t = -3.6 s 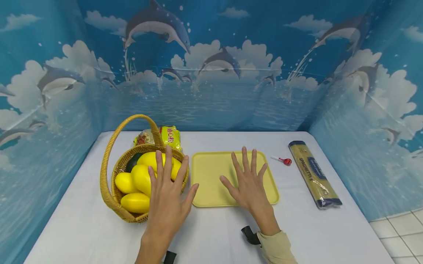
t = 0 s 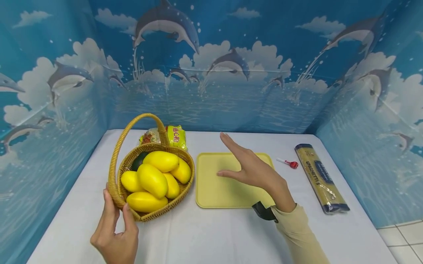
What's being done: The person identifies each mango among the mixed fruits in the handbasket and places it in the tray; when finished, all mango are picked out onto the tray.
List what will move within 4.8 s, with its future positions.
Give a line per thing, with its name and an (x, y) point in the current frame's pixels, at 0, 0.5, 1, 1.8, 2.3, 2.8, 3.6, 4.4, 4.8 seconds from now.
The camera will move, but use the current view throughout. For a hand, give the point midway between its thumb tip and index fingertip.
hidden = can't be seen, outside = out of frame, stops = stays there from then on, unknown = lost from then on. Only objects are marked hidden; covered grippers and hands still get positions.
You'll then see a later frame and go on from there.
yellow mango: (153, 180) (153, 180) (153, 180) (153, 180) (152, 181) (153, 181) (158, 169) (194, 165) (204, 163)
right hand: (226, 154) (196, 166) (170, 157) (155, 164) (152, 174) (151, 177) (161, 164) (202, 158) (212, 156)

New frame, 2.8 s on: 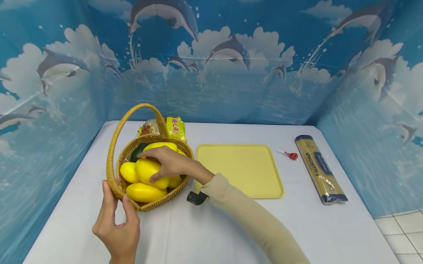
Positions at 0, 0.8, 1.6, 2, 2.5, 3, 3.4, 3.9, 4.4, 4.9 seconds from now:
yellow mango: (151, 173) (156, 162) (193, 158) (203, 156) (205, 157) (205, 158) (205, 156) stops
right hand: (150, 169) (159, 156) (201, 150) (211, 148) (213, 150) (213, 149) (211, 149) (212, 146) (213, 145) (215, 144)

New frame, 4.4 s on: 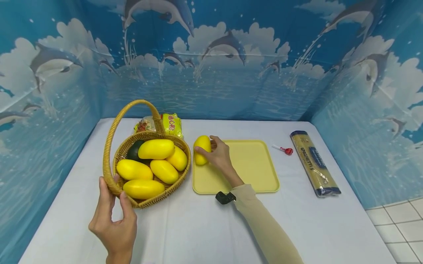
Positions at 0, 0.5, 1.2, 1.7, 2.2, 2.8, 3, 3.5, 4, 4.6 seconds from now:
yellow mango: (157, 149) (157, 149) (157, 149) (157, 149) (157, 149) (152, 151) (151, 152) (149, 153) (151, 152) (183, 146)
right hand: (210, 142) (212, 140) (205, 133) (184, 147) (169, 148) (163, 147) (163, 149) (161, 150) (165, 150) (194, 145)

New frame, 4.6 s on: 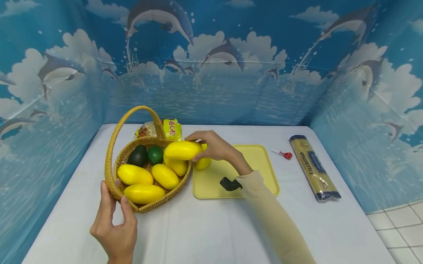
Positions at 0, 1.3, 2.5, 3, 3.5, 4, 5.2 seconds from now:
yellow mango: (183, 150) (229, 154) (223, 159) stops
right hand: (194, 150) (237, 155) (234, 162) (231, 158) stops

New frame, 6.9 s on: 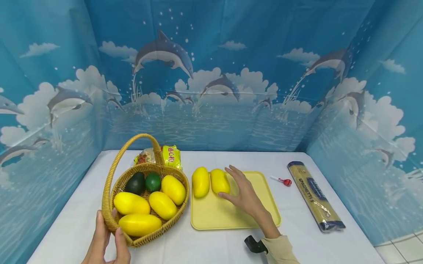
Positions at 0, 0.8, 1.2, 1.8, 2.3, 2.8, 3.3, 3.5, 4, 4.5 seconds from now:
yellow mango: (131, 205) (131, 205) (131, 205) (131, 205) (131, 205) (132, 205) (131, 206) (131, 205) (131, 198) (142, 189)
right hand: (228, 181) (198, 180) (171, 189) (142, 194) (139, 195) (135, 198) (133, 202) (133, 202) (132, 195) (143, 181)

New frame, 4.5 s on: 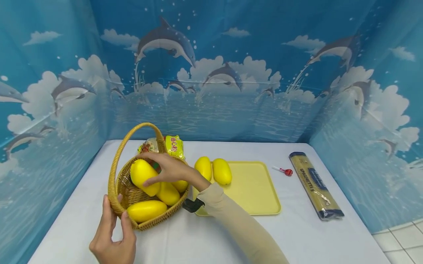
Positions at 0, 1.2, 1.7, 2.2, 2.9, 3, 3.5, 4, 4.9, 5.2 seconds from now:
yellow mango: (145, 177) (188, 171) (214, 166) (236, 165) (243, 171) stops
right hand: (146, 170) (189, 158) (217, 154) (242, 154) (249, 160) (248, 161) (246, 160) (245, 160) (251, 157) (246, 151)

